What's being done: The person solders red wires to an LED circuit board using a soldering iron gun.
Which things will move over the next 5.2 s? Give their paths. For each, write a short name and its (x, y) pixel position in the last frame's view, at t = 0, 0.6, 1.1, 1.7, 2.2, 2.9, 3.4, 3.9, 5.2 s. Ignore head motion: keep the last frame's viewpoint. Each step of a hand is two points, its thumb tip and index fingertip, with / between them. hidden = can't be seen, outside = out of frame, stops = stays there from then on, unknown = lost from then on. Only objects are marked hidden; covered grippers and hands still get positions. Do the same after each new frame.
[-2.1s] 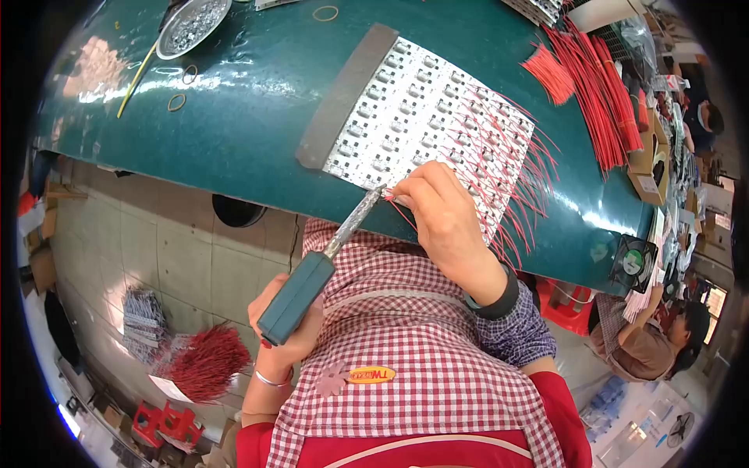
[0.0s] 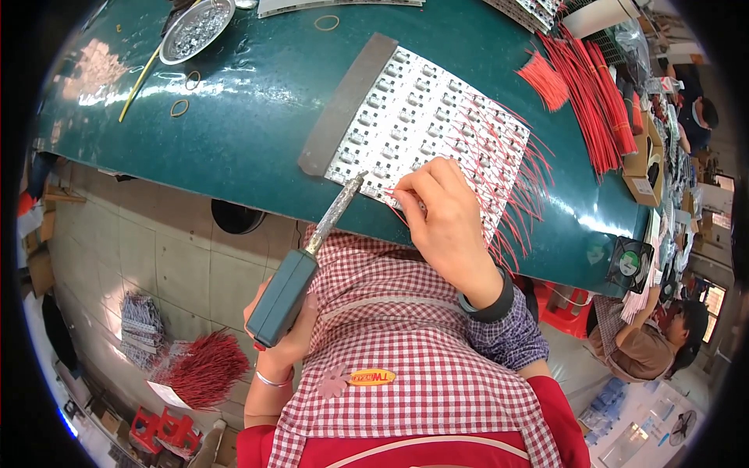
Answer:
dark green soldering gun: (295, 277) (291, 278) (287, 276) (287, 277) (291, 272) (313, 265) (314, 263) (302, 272) (318, 266)
few thin red wires: (396, 195) (389, 191) (407, 197) (410, 204) (420, 208) (404, 200) (404, 200) (405, 201) (399, 183)
left hand: (309, 299)/(298, 282) (306, 299)/(295, 284) (303, 299)/(293, 287) (305, 297)/(294, 286) (307, 295)/(296, 284) (319, 291)/(311, 275) (319, 291)/(313, 279) (313, 292)/(306, 276) (321, 290)/(318, 275)
right hand: (403, 194)/(410, 193) (395, 192)/(402, 191) (421, 199)/(425, 193) (420, 210)/(422, 207) (429, 212)/(436, 211) (420, 209)/(418, 203) (419, 212)/(419, 205) (421, 212)/(420, 205) (411, 192)/(408, 184)

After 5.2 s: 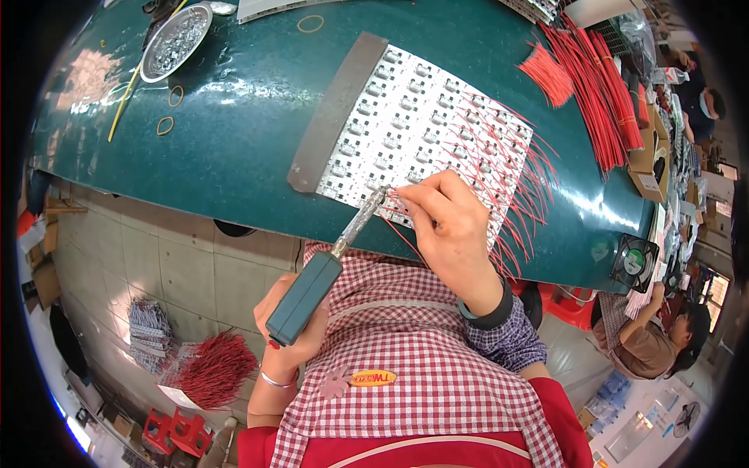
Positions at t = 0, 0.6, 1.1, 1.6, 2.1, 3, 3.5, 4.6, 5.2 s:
dark green soldering gun: (316, 278) (297, 294) (311, 283) (203, 313) (260, 270) (307, 268) (300, 275) (304, 275) (296, 272)
few thin red wires: (396, 192) (396, 190) (393, 194) (394, 195) (430, 215) (397, 184) (397, 184) hidden (405, 176)
left hand: (320, 302)/(316, 288) (310, 309)/(305, 296) (315, 304)/(314, 288) (228, 317)/(198, 295) (282, 299)/(263, 266) (311, 293)/(307, 276) (307, 297)/(305, 284) (308, 299)/(307, 286) (308, 295)/(302, 275)
right hand: (409, 201)/(405, 193) (407, 202)/(410, 197) (408, 204)/(403, 195) (409, 202)/(403, 193) (446, 230)/(441, 218) (407, 197)/(408, 186) (408, 197)/(408, 185) unknown

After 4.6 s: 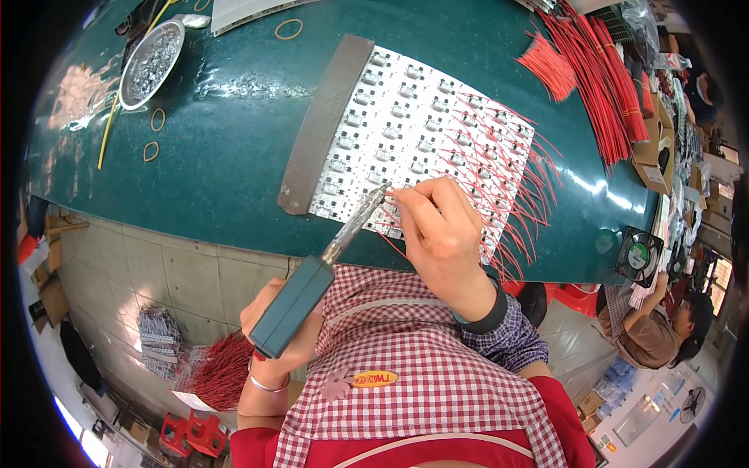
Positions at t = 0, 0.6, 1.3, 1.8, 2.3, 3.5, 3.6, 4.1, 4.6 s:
dark green soldering gun: (305, 284) (298, 282) (314, 275) (298, 286) (298, 267) (301, 270) (301, 271) (308, 277) (314, 275)
few thin red wires: hidden (400, 185) (400, 180) (401, 181) (430, 181) (404, 172) (404, 172) (398, 182) (397, 183)
left hand: (311, 307)/(309, 296) (311, 303)/(304, 285) (317, 305)/(315, 292) (312, 303)/(306, 289) (310, 290)/(302, 272) (311, 293)/(307, 278) (312, 295)/(306, 277) (315, 300)/(308, 284) (317, 301)/(314, 287)

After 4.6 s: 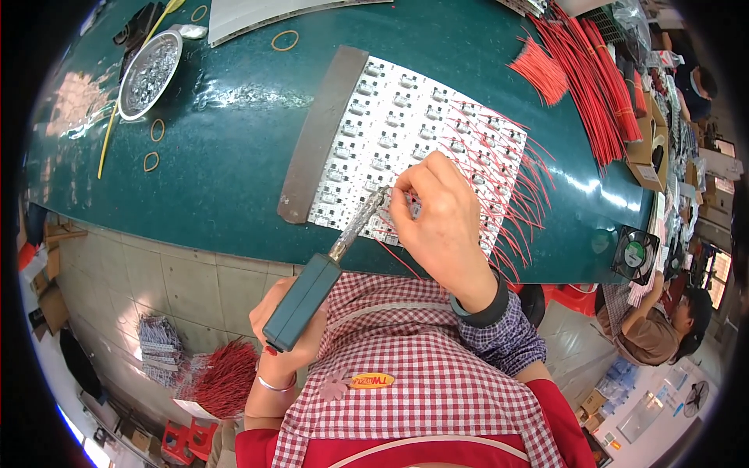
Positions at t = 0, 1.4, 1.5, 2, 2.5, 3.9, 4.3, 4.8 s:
dark green soldering gun: (315, 280) (285, 261) (285, 259) (282, 243) (267, 218) (359, 174) (337, 186) (341, 182)
small bunch of short red wires: hidden (525, 70) (528, 66) (540, 64) (473, 78) (424, 103) (425, 102) (422, 108)
left hand: (317, 304)/(315, 291) (311, 284)/(292, 258) (310, 284)/(290, 257) (308, 269)/(288, 236) (303, 252)/(279, 215) (365, 208)/(357, 197) (357, 217)/(344, 199) (356, 214)/(345, 194)
right hand: (403, 191)/(408, 189) (523, 75)/(528, 72) (527, 74)/(530, 71) (546, 70)/(543, 65) (485, 93)/(479, 85) (449, 111)/(433, 97) (450, 111)/(438, 97) (440, 123)/(430, 102)

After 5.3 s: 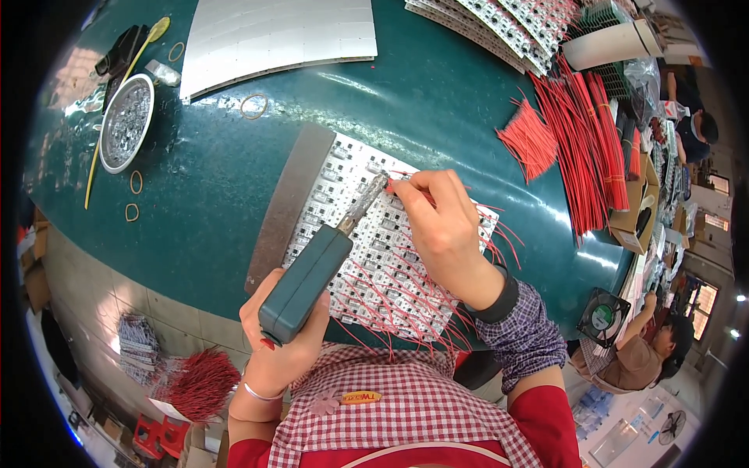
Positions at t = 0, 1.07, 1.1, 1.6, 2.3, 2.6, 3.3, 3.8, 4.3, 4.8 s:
dark green soldering gun: (318, 262) (298, 274) (297, 274) (310, 276) (298, 283) (309, 276) (292, 283) (300, 283) (305, 283) (311, 282)
small bunch of short red wires: (393, 187) (392, 197) (392, 197) (389, 197) (388, 198) (387, 198) (389, 197) (381, 206) stops
left hand: (320, 295)/(315, 288) (312, 303)/(301, 290) (313, 303)/(302, 290) (315, 307)/(309, 294) (308, 312)/(302, 297) (314, 309)/(310, 298) (310, 312)/(298, 295) (310, 312)/(302, 297) (311, 313)/(306, 300) (314, 313)/(307, 304)
right hand: (412, 205)/(402, 184) (409, 211)/(400, 193) (410, 211)/(400, 192) (410, 211)/(398, 194) (408, 213)/(397, 194) (408, 213)/(397, 194) (406, 214)/(396, 194) (402, 218)/(391, 204) (403, 220)/(390, 206) (401, 225)/(393, 204)

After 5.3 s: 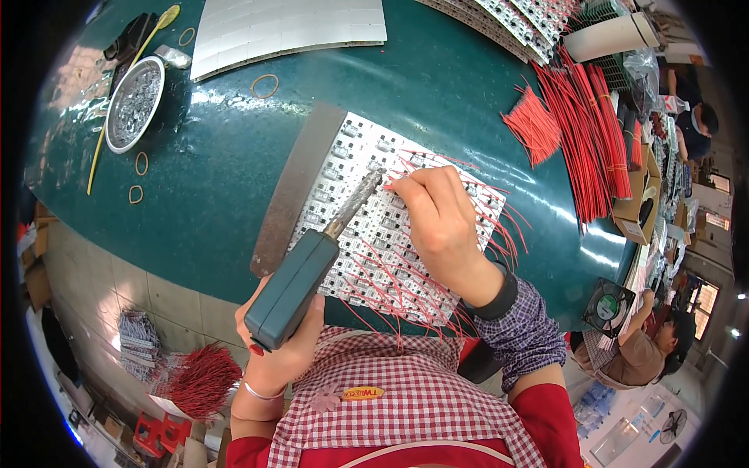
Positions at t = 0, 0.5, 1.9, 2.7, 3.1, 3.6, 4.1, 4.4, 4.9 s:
dark green soldering gun: (304, 267) (316, 263) (311, 275) (308, 274) (303, 276) (289, 281) (305, 275) stops
small bunch of short red wires: (391, 187) (393, 188) (392, 198) (391, 197) (392, 197) (394, 202) (391, 200) (389, 202) (399, 203)
left hand: (316, 297)/(309, 278) (318, 296)/(314, 286) (316, 306)/(309, 299) (313, 305)/(310, 293) (312, 306)/(305, 294) (307, 308)/(295, 292) (313, 304)/(306, 290) stops
right hand: (413, 199)/(401, 183) (412, 200)/(406, 180) (417, 207)/(403, 190) (418, 207)/(402, 191) (418, 207)/(401, 194) (414, 216)/(404, 200) (414, 215)/(402, 198) (410, 212)/(397, 201) (425, 216)/(410, 203)

